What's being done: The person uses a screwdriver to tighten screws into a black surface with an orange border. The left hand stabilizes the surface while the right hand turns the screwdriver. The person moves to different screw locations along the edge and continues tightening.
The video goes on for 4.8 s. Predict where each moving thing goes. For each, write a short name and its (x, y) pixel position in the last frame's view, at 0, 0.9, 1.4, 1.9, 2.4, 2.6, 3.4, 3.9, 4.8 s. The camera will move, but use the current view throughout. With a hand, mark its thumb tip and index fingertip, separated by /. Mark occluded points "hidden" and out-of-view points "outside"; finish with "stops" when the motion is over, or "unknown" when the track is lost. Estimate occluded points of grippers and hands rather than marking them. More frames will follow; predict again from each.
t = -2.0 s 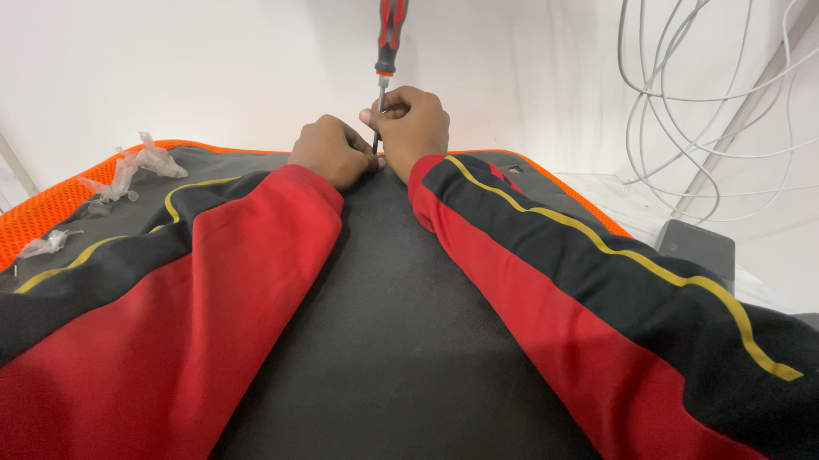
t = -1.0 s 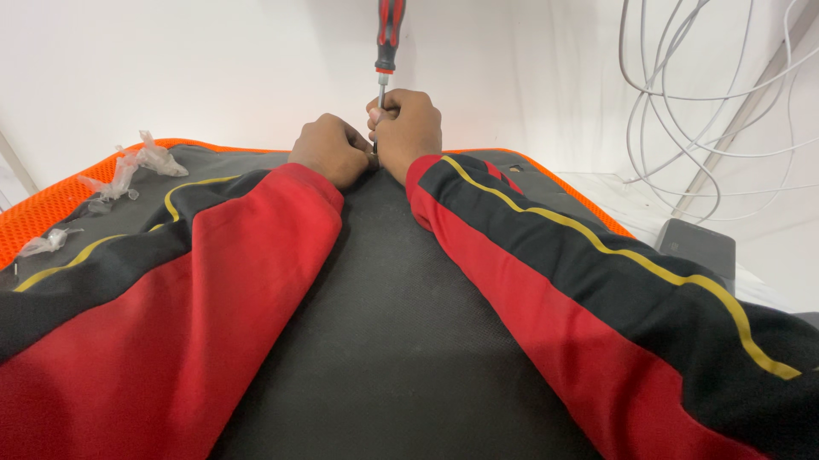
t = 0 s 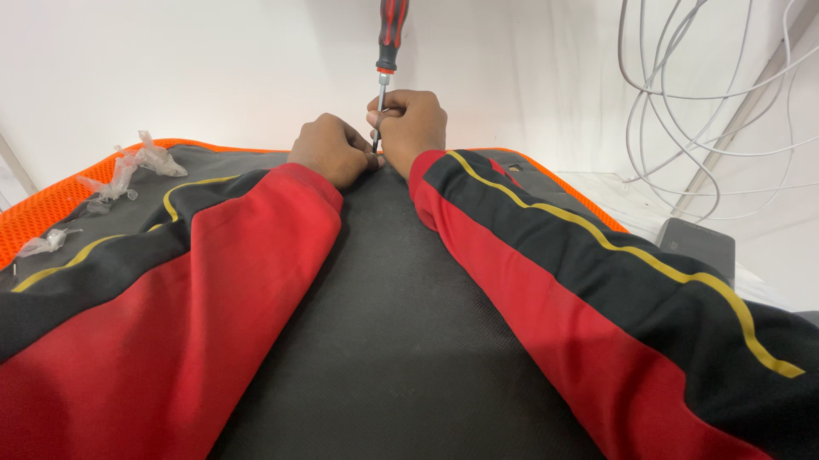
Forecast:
red and black screwdriver: (386, 61) (378, 60) (378, 61) (404, 65) (394, 63) (388, 61) (388, 61) (401, 64) (395, 61)
right hand: (373, 113)/(371, 109) (372, 117)/(371, 110) (362, 111)/(367, 113) (385, 114)/(381, 103) (373, 113)/(386, 102) (377, 110)/(382, 102) (377, 111)/(375, 105) (369, 111)/(388, 116) (376, 108)/(383, 105)

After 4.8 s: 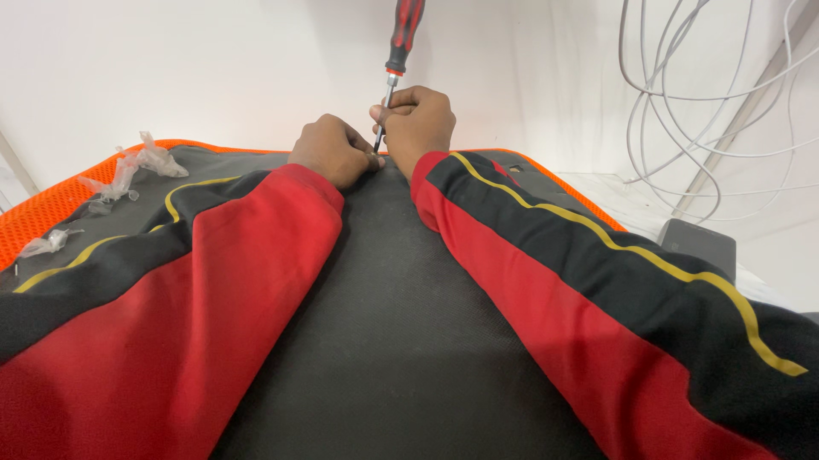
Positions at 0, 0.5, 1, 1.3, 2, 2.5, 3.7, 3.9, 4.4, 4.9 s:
red and black screwdriver: (397, 61) (403, 63) (400, 61) (384, 60) (404, 62) (390, 59) (458, 99) (455, 99) (420, 68) (422, 66)
left hand: (376, 165)/(368, 160) (376, 165)/(366, 160) (378, 163)/(366, 159) (377, 164)/(368, 160) (378, 165)/(367, 160) (378, 164)/(366, 161) (386, 158)/(372, 145) (387, 140)/(379, 124) (374, 123)/(368, 121) (372, 145)/(376, 123)
right hand: (378, 108)/(384, 106) (377, 111)/(385, 104) (370, 108)/(376, 104) (374, 109)/(380, 104) (377, 111)/(380, 107) (373, 111)/(376, 105) (410, 92)/(392, 115) (403, 110)/(394, 111) (376, 98)/(378, 110) (392, 102)/(384, 111)

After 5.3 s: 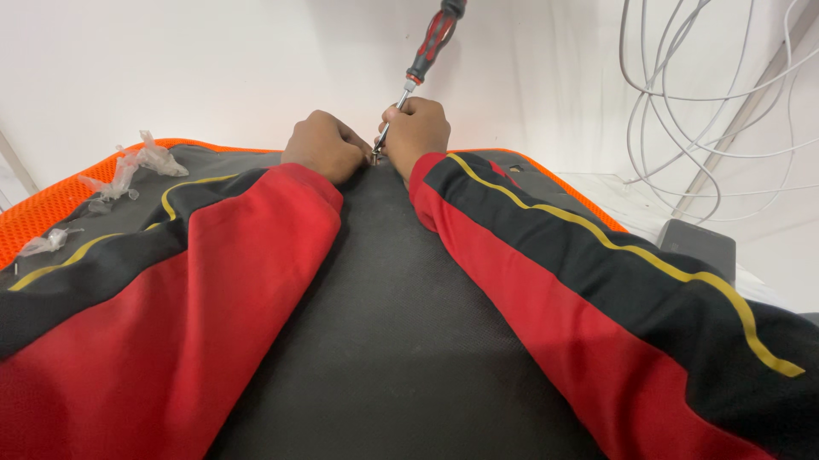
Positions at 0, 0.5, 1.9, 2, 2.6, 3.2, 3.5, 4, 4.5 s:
red and black screwdriver: (418, 70) (388, 65) (390, 61) (379, 59) (381, 58) (384, 60) (394, 62) (377, 61) (385, 63)
right hand: (393, 109)/(384, 121) (373, 110)/(373, 121) (378, 112)/(370, 109) (375, 114)/(366, 111) (364, 114)/(370, 114) (373, 113)/(370, 116) (380, 112)/(372, 113) (373, 116)/(364, 107) (366, 114)/(369, 110)

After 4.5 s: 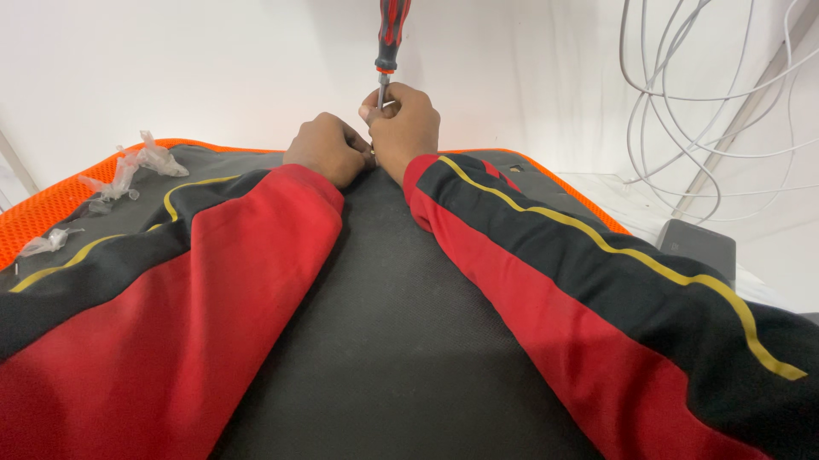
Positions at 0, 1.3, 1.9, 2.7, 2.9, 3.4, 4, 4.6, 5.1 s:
red and black screwdriver: (386, 60) (382, 56) (388, 57) (379, 56) (388, 58) (370, 57) (385, 58) (393, 60) (408, 63)

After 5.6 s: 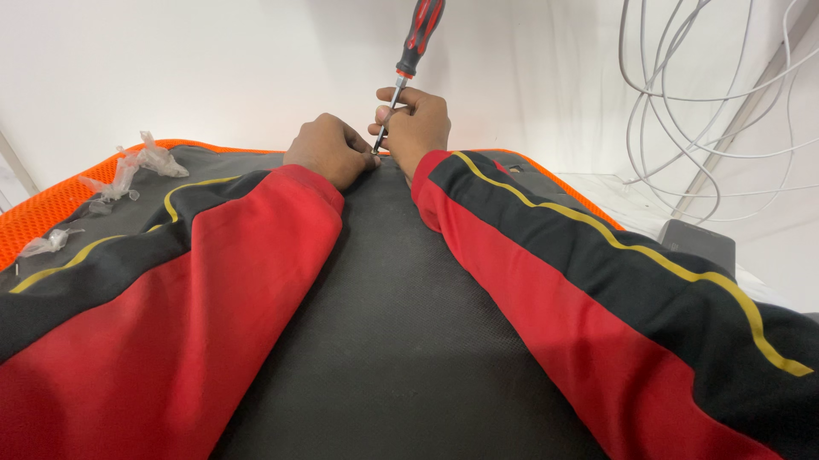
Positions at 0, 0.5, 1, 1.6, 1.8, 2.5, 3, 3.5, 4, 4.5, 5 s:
red and black screwdriver: (408, 63) (414, 65) (404, 62) (393, 60) (390, 59) (373, 56) (397, 60) (390, 58) (415, 63) (440, 75) (448, 82)
right hand: (386, 111)/(382, 95) (378, 107)/(377, 103) (377, 108)/(387, 109) (381, 108)/(376, 105) (381, 107)/(373, 104) (362, 110)/(377, 109) (382, 106)/(376, 107) (386, 107)/(369, 107) (378, 105)/(388, 115) (396, 102)/(397, 106) (405, 107)/(403, 113)

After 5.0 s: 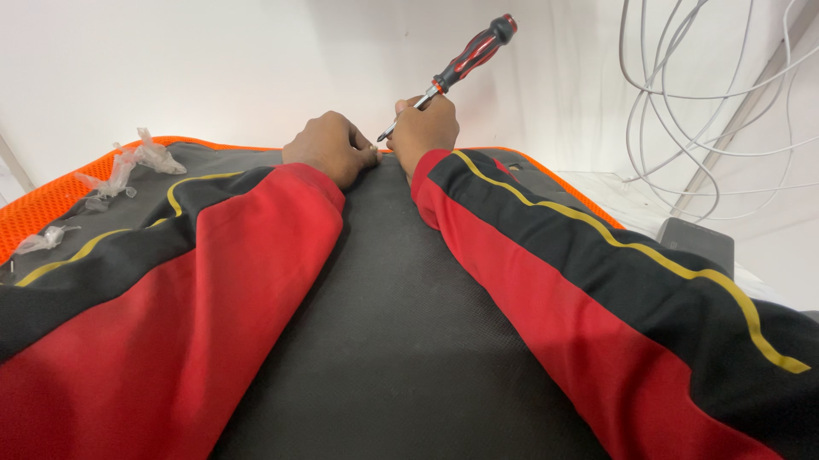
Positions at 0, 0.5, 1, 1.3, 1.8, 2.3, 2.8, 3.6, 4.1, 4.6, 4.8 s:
red and black screwdriver: (447, 79) (445, 81) (385, 76) (383, 75) (400, 72) (457, 93) (451, 92) (446, 92) stops
small metal screw: (374, 149) (355, 134) (345, 133) (346, 134) hidden hidden hidden hidden hidden hidden hidden
left hand: (376, 158)/(366, 161) (360, 139)/(363, 136) (349, 139)/(353, 134) (349, 140)/(355, 134) (341, 147)/(365, 142) (375, 160)/(365, 161) (370, 158)/(354, 161) (351, 148)/(353, 159) (361, 155)/(358, 160) (355, 143)/(365, 146) (342, 131)/(360, 141)
right hand: (403, 104)/(401, 110) (402, 109)/(402, 113) (365, 120)/(372, 123) (366, 120)/(373, 126) (377, 115)/(381, 119) (415, 112)/(411, 112) (412, 115)/(407, 115) stops

